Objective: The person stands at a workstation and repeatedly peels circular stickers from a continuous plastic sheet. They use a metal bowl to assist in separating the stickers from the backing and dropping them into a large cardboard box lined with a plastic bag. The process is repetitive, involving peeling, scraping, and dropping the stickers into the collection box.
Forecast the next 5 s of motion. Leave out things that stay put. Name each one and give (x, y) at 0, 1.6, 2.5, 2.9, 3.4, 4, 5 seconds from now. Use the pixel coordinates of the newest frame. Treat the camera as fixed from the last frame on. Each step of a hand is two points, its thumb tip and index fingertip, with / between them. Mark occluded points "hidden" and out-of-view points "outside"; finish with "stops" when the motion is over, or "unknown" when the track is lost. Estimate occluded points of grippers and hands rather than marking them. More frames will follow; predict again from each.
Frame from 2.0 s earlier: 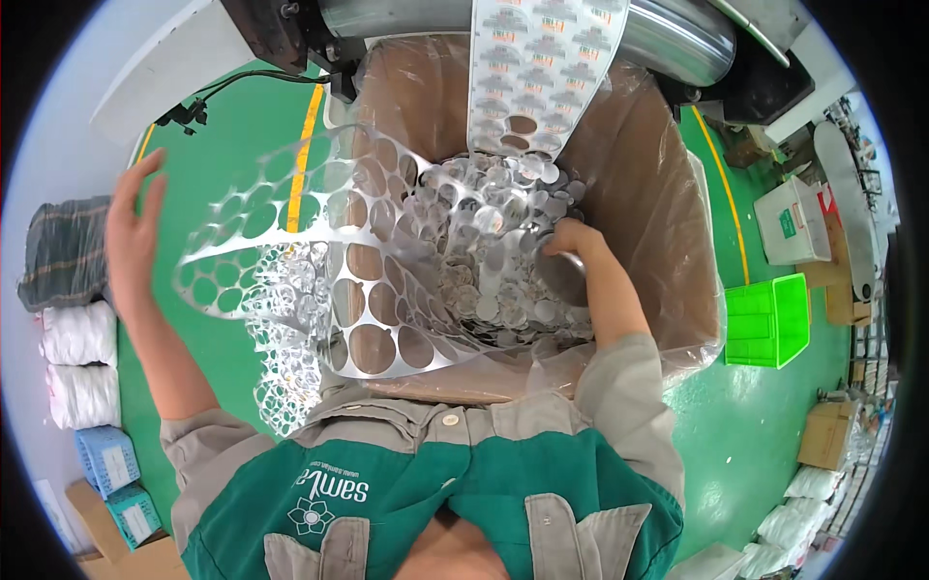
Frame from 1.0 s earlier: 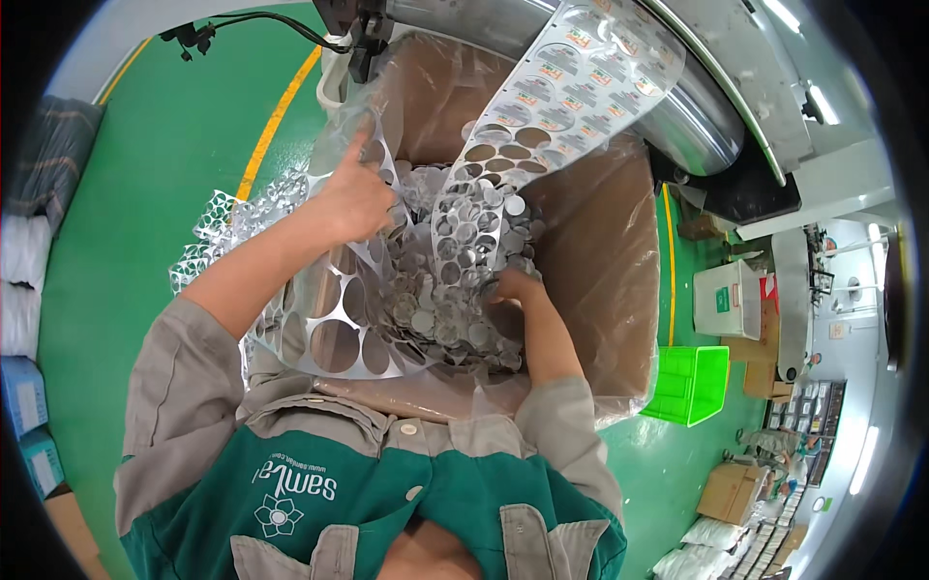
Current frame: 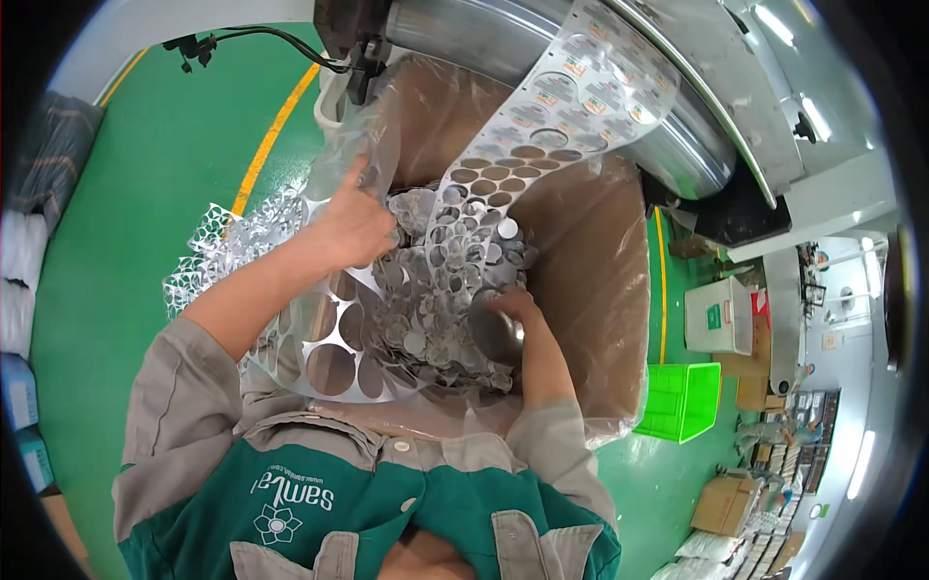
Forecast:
stainless steel bowl: (495, 325) (501, 266) (498, 325) (487, 244) (489, 331) (439, 257) (503, 274)
perforated foil sticker backing sheet: (348, 297) (370, 292) (324, 209) (355, 281) (357, 287) (369, 233) (378, 306)
left hand: (385, 249)/(371, 236) (386, 263)/(397, 232) (139, 127)/(156, 97) (376, 207)/(389, 181) (367, 244)/(370, 235) (304, 78)/(343, 35) (383, 262)/(393, 245)
right hand: (492, 300)/(504, 292) (531, 262)/(533, 279) (495, 308)/(505, 294) (541, 231)/(525, 208) (486, 302)/(496, 298) (508, 230)/(485, 216) (542, 266)/(531, 270)

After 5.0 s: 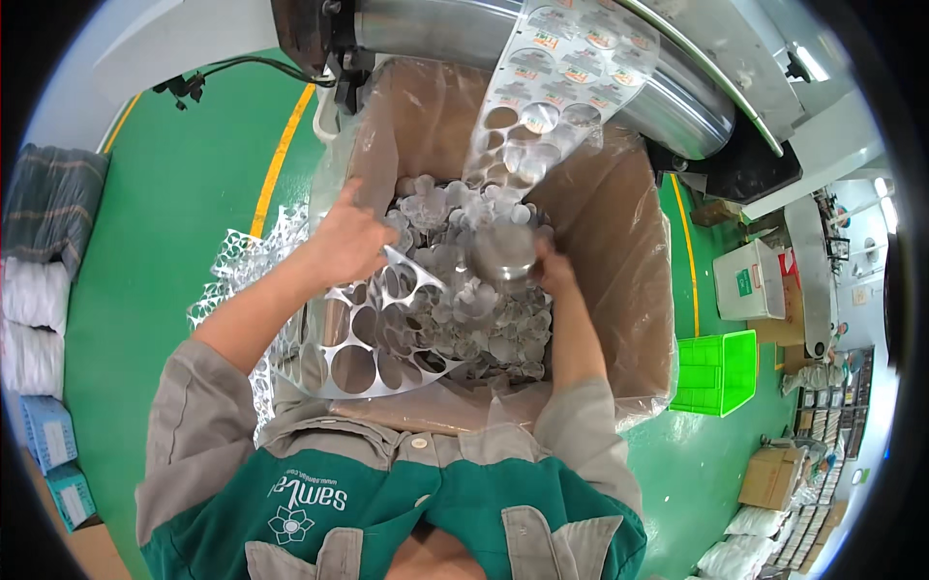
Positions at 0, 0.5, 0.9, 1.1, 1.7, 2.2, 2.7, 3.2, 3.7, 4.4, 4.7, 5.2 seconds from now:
stainless steel bowl: (504, 254) (508, 214) (512, 274) (512, 304) (516, 271) (492, 292) (602, 192) (514, 270) (497, 282) (592, 184) (516, 312) (508, 175)
perforated foil sticker backing sheet: (380, 304) (367, 303) (325, 255) (309, 271) (380, 303) (362, 304) (367, 302) (361, 305) (306, 239) (357, 307) (367, 308) (340, 321)
left hand: (377, 262)/(384, 244) (374, 222)/(382, 217) (186, 113)/(219, 92) (155, 165)/(158, 138) (394, 260)/(398, 237) (377, 253)/(378, 233) (377, 256)/(364, 249) (383, 235)/(386, 227) (64, 146)/(81, 102) (367, 275)/(368, 249) (375, 265)/(373, 251) (385, 200)/(401, 186)
right hand: (539, 238)/(531, 244) (525, 200)/(524, 182) (501, 255)/(515, 235) (503, 287)/(509, 273) (543, 252)/(543, 252) (475, 283)/(489, 267) (604, 193)/(579, 166) (510, 252)/(514, 235) (490, 263)/(501, 248) (614, 193)/(578, 166) (504, 278)/(519, 276) (594, 183)/(561, 148)

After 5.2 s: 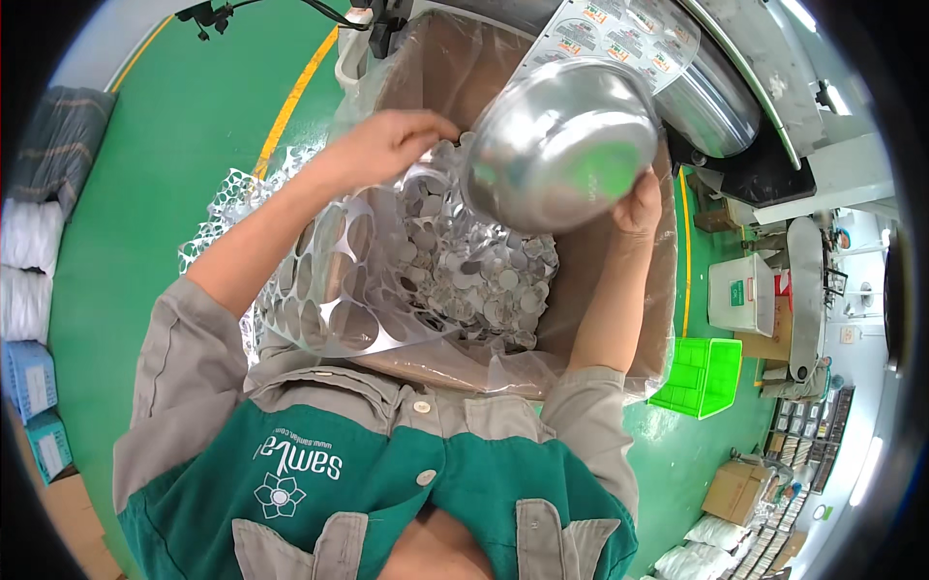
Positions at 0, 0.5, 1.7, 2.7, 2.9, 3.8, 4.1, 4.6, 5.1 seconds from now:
stainless steel bowl: (562, 145) (537, 282) (514, 270) (517, 244) (523, 304) (517, 266) (513, 196) (525, 281) (529, 151)
perforated foil sticker backing sheet: (363, 254) (347, 224) (366, 241) (396, 228) (386, 226) (347, 240) (351, 265) (372, 253) (385, 242)
left hand: (437, 139)/(455, 130) (238, 81)/(251, 54) (406, 193)/(407, 177) (421, 198)/(418, 182) (411, 187)/(421, 181) (189, 81)/(193, 63) (403, 205)/(421, 174) (411, 221)/(420, 192) (382, 172)/(402, 164)
right hand: (645, 172)/(617, 132) (536, 260)/(541, 248) (502, 260)/(520, 251) (545, 233)/(550, 235) (516, 291)/(522, 286) (509, 251)/(520, 242) (532, 185)/(529, 172) (523, 254)/(535, 246) (628, 157)/(603, 126)

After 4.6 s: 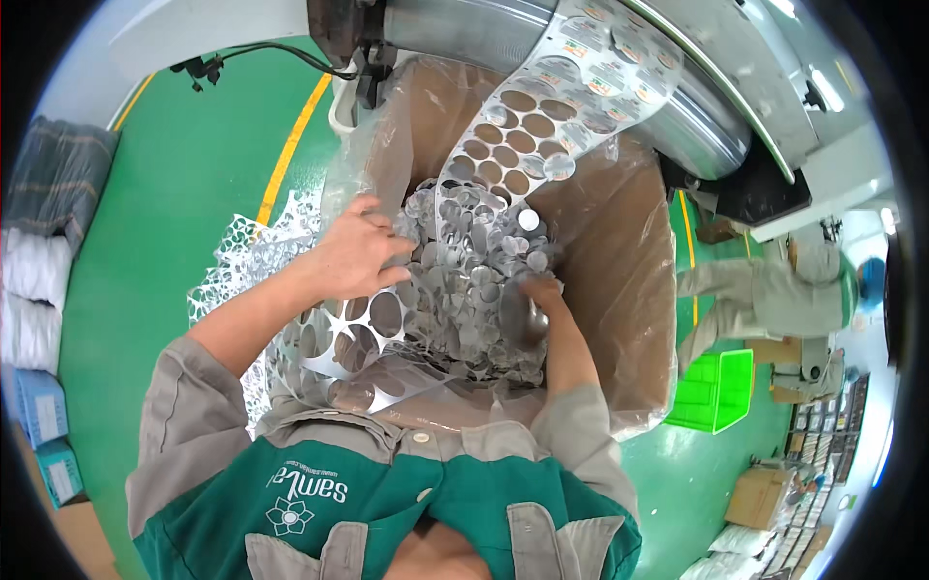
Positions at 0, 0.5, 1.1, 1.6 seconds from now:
stainless steel bowl: (523, 313) (506, 199) (505, 293) (514, 321)
perforated foil sticker backing sheet: (366, 312) (375, 304) (382, 276) (389, 301)
left hand: (400, 278)/(406, 248) (365, 239)/(383, 226) (369, 198)/(389, 187) (388, 237)/(402, 238)
right hand: (518, 286)/(530, 277) (605, 193)/(579, 162) (507, 269)/(511, 249) (504, 298)/(515, 285)

